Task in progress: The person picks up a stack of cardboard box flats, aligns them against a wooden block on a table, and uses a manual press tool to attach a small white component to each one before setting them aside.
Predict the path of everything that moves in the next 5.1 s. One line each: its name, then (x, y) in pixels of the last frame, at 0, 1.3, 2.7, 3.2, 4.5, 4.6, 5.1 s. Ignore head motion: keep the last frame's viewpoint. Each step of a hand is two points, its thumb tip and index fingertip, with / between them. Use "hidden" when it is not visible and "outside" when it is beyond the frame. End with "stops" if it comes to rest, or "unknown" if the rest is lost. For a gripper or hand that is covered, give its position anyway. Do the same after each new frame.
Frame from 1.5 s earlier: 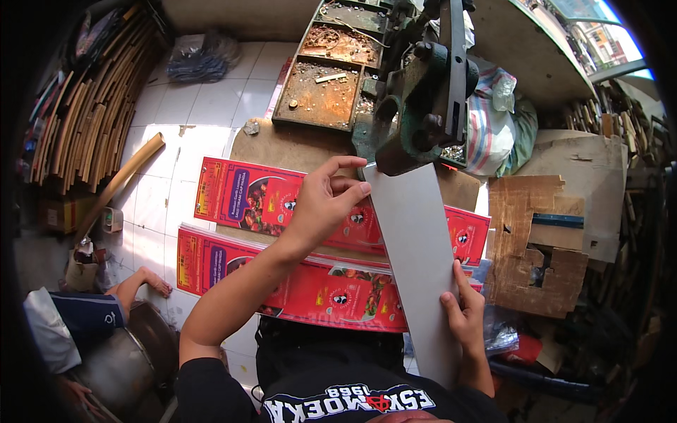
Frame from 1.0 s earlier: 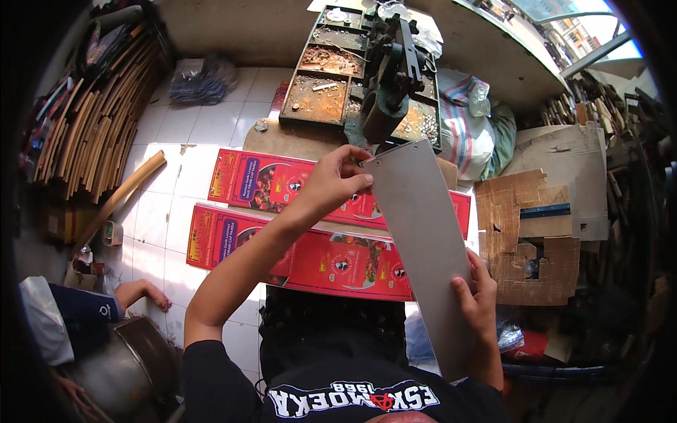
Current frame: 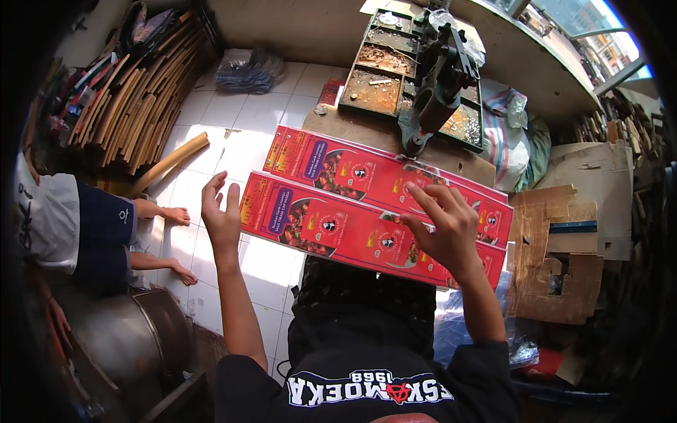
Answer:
long red printed cardboard flat with grey back: (365, 235) (357, 264) (368, 266) (364, 267) (364, 264) (364, 262) (368, 242)
stack of long red printed cardboard flats: (365, 233) (358, 257) (371, 256) (368, 253) (366, 257) (367, 257) (371, 236)
long red printed cardboard flat with grey back: hidden hidden hidden hidden (400, 180) (403, 181) (405, 218)
left hand: (232, 186)/(225, 176) (235, 246)/(235, 227) (249, 218)/(258, 220) (242, 217)/(250, 220) (244, 210)/(247, 218) (245, 208)/(240, 215) (276, 181)/(292, 166)
right hand: (410, 217)/(415, 189) (506, 281)/(509, 266) (517, 251)/(504, 248) (520, 242)/(508, 239) (560, 219)/(547, 214) (559, 228)/(546, 224) (545, 283)/(537, 281)

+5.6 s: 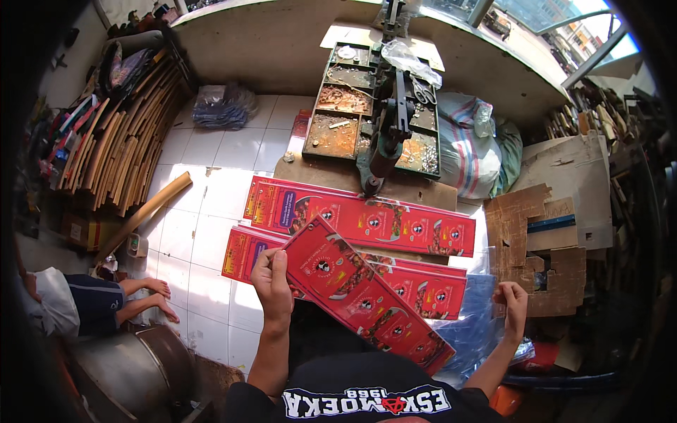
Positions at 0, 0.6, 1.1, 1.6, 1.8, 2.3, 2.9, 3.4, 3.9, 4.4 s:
long red printed cardboard flat with grey back: (358, 296) (365, 278) (368, 279) (387, 303) (384, 311) (375, 308) (368, 302) stops
black metal scissors: hidden hidden (430, 106) (453, 227) (430, 256) (393, 299) (383, 297) (383, 300) (387, 300) (412, 286)
left hand: (278, 252)/(286, 251) (294, 239)/(300, 240) (294, 239)/(301, 237) (315, 260)/(321, 252) (317, 269)/(324, 260) (330, 278)/(333, 267) (333, 280)/(346, 262) (342, 277)/(349, 265) (344, 279)/(349, 267) (348, 282)/(352, 270)
right hand: (504, 283)/(498, 287) (413, 92)/(419, 87) (420, 102)/(428, 107) (450, 228)/(450, 220) (428, 269)/(433, 260) (390, 310)/(394, 295) (375, 304)/(380, 296) (377, 305)/(381, 297) (380, 305)/(388, 299) (409, 293)/(413, 293)

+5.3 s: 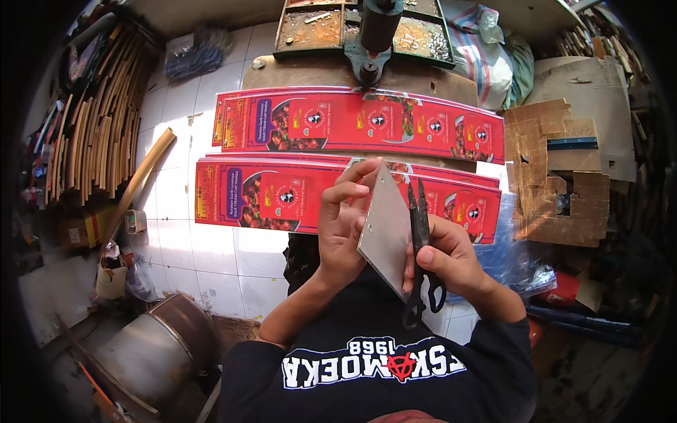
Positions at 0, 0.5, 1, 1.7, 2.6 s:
long red printed cardboard flat with grey back: (389, 233) (403, 237) (408, 263) (371, 211) (367, 203)
black metal scissors: (422, 249) (420, 251) (442, 252) (397, 214) (392, 208)
left hand: (366, 232)/(371, 186) (371, 241)/(361, 194) (398, 259)/(396, 247) (350, 185)/(352, 166) (353, 191)/(349, 165)
right hand: (421, 253)/(412, 253) (414, 259)/(414, 255) (452, 230)/(434, 243) (389, 220)/(397, 222) (385, 208)/(394, 217)

